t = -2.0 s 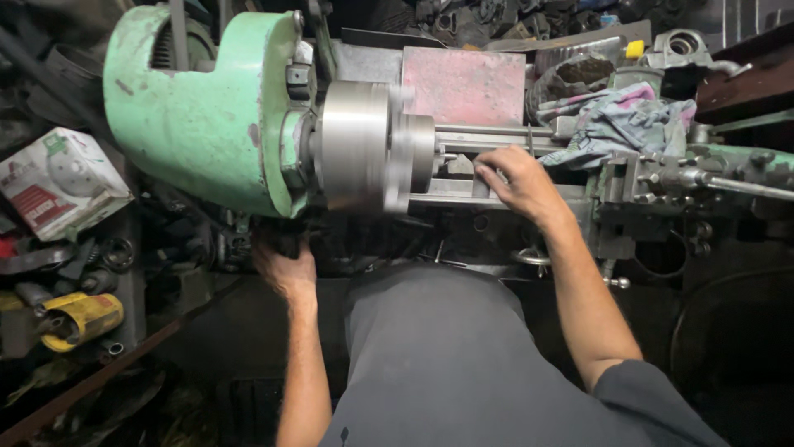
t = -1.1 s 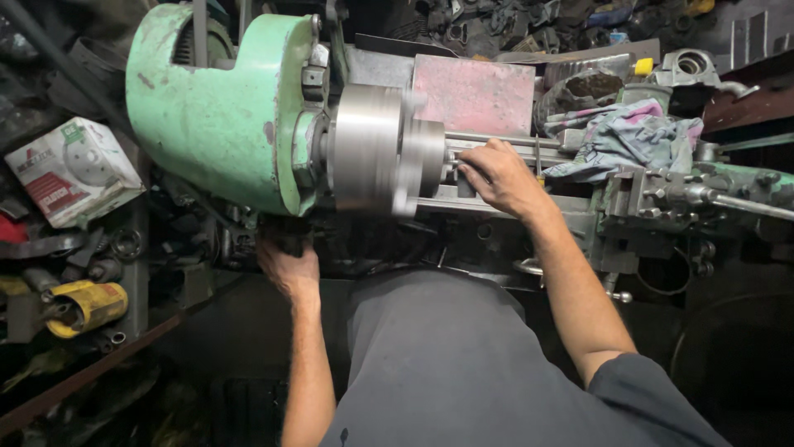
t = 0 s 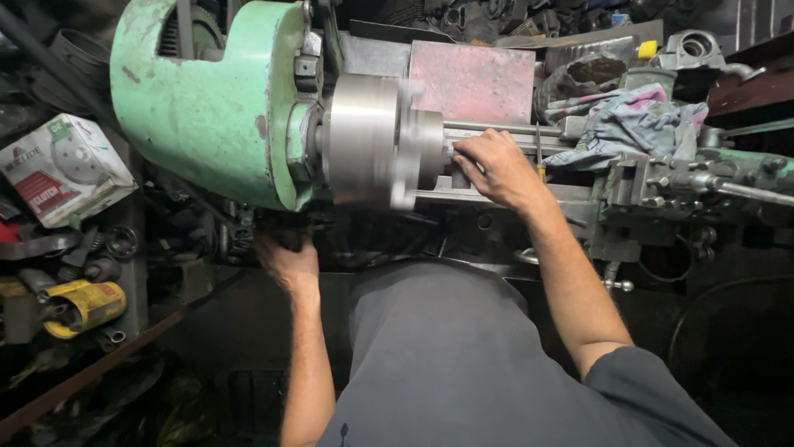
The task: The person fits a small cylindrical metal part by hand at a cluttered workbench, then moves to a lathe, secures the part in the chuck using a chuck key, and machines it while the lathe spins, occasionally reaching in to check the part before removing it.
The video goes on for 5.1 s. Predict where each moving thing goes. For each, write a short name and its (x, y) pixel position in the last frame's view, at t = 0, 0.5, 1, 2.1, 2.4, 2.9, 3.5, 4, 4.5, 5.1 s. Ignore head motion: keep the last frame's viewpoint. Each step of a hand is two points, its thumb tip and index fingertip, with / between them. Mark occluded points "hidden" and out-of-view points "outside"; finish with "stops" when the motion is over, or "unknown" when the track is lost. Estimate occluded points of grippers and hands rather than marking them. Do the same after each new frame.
short thick steel cylinder: (460, 173) (478, 173) (460, 173) (464, 173) (457, 174) (478, 184) (460, 174) (461, 174) (467, 179) (457, 172)
right hand: (458, 162)/(457, 151) (476, 168)/(476, 157) (457, 163)/(455, 150) (459, 162)/(459, 149) (455, 162)/(454, 150) (471, 172)/(470, 163) (457, 162)/(456, 149) (459, 162)/(460, 150) (470, 173)/(470, 161) (455, 159)/(454, 147)

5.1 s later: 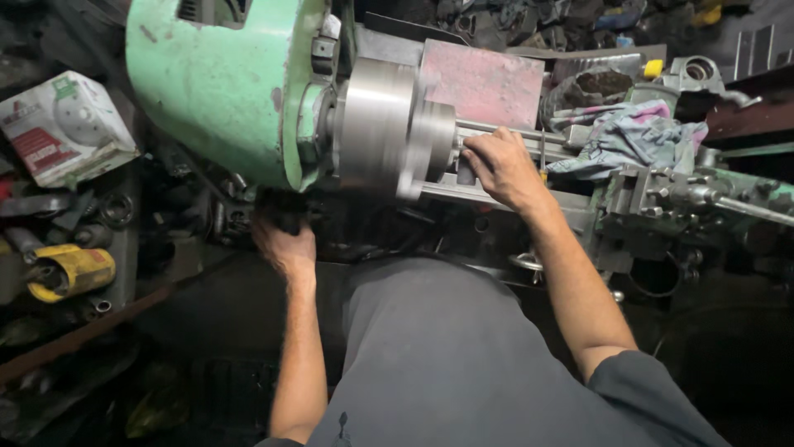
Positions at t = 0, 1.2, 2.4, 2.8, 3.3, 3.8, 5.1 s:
short thick steel cylinder: (466, 170) hidden (404, 249) (460, 231) (486, 169) (481, 173) (475, 166)
left hand: (304, 212)/(258, 202) (315, 220)/(274, 209) (317, 220)/(274, 209) (311, 218)/(271, 204) (302, 214)/(271, 204) (304, 220)/(274, 206) (305, 222)/(279, 210)
right hand: (465, 157)/(466, 145) (438, 251)/(443, 248) (410, 254)/(406, 230) (476, 223)/(465, 215) (483, 163)/(484, 147) (474, 163)/(476, 149) (470, 163)/(472, 151)

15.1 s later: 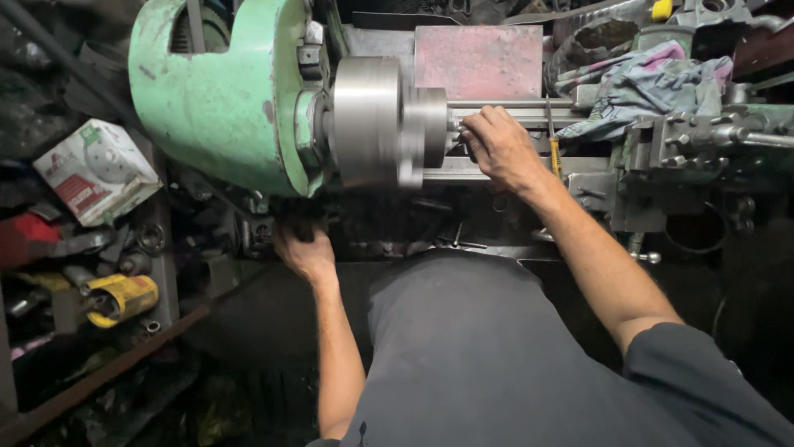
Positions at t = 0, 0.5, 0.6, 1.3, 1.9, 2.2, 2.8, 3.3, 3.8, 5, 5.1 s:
short thick steel cylinder: (471, 145) (466, 214) hidden hidden hidden (451, 245) stops
T-handle chuck key: (455, 242) (455, 242) (455, 242) (453, 249) (448, 240) (455, 234) (436, 167) (390, 169) (446, 168) (453, 155) (453, 157)
left hand: (314, 215)/(282, 209) (314, 218)/(260, 229) (320, 217)/(266, 222) (244, 220)/(240, 212) (263, 225)/(247, 211) (256, 236)/(238, 219) (273, 248)/(264, 235) (329, 233)/(331, 233) (438, 153)/(434, 131) (444, 141)/(432, 136) (443, 144)/(431, 137)
right hand: (465, 137)/(465, 124) (465, 213)/(466, 205) (463, 235)/(473, 220) (454, 237)/(454, 227) (446, 236)/(444, 225) (450, 225)/(460, 218) (449, 167)/(451, 155) (428, 160)/(406, 135) (493, 150)/(476, 113) (598, 92)/(564, 84) (598, 97)/(569, 92)

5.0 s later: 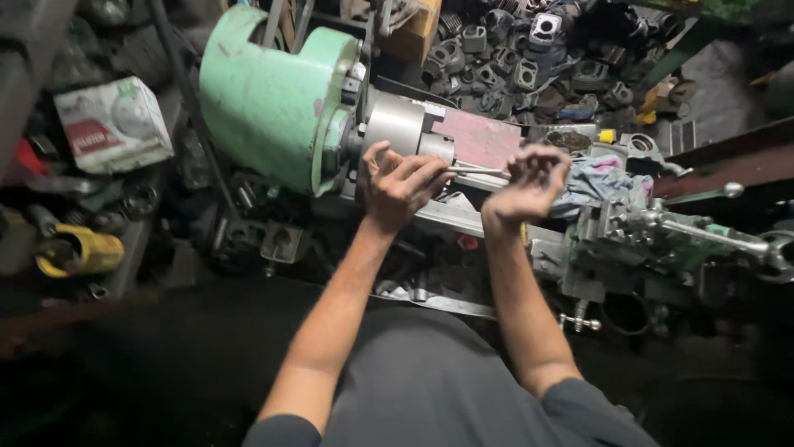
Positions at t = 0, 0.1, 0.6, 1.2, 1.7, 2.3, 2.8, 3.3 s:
T-handle chuck key: (465, 171) (465, 172) (446, 157) (402, 269) hidden hidden hidden hidden
small cylindrical metal part: hidden hidden hidden (495, 193) (416, 233) (308, 297) (147, 412) outside
left hand: (450, 172)/(442, 164) (448, 174)/(441, 165) (445, 166)/(436, 159) (408, 269)/(411, 259) (421, 257)/(429, 258) (290, 323)/(296, 323) outside/(120, 443) outside
right hand: (567, 165)/(543, 155) (567, 168)/(548, 159) (469, 129)/(457, 133) (499, 183)/(491, 179) (424, 231)/(410, 228) (305, 305)/(303, 300) outside/(111, 438) outside

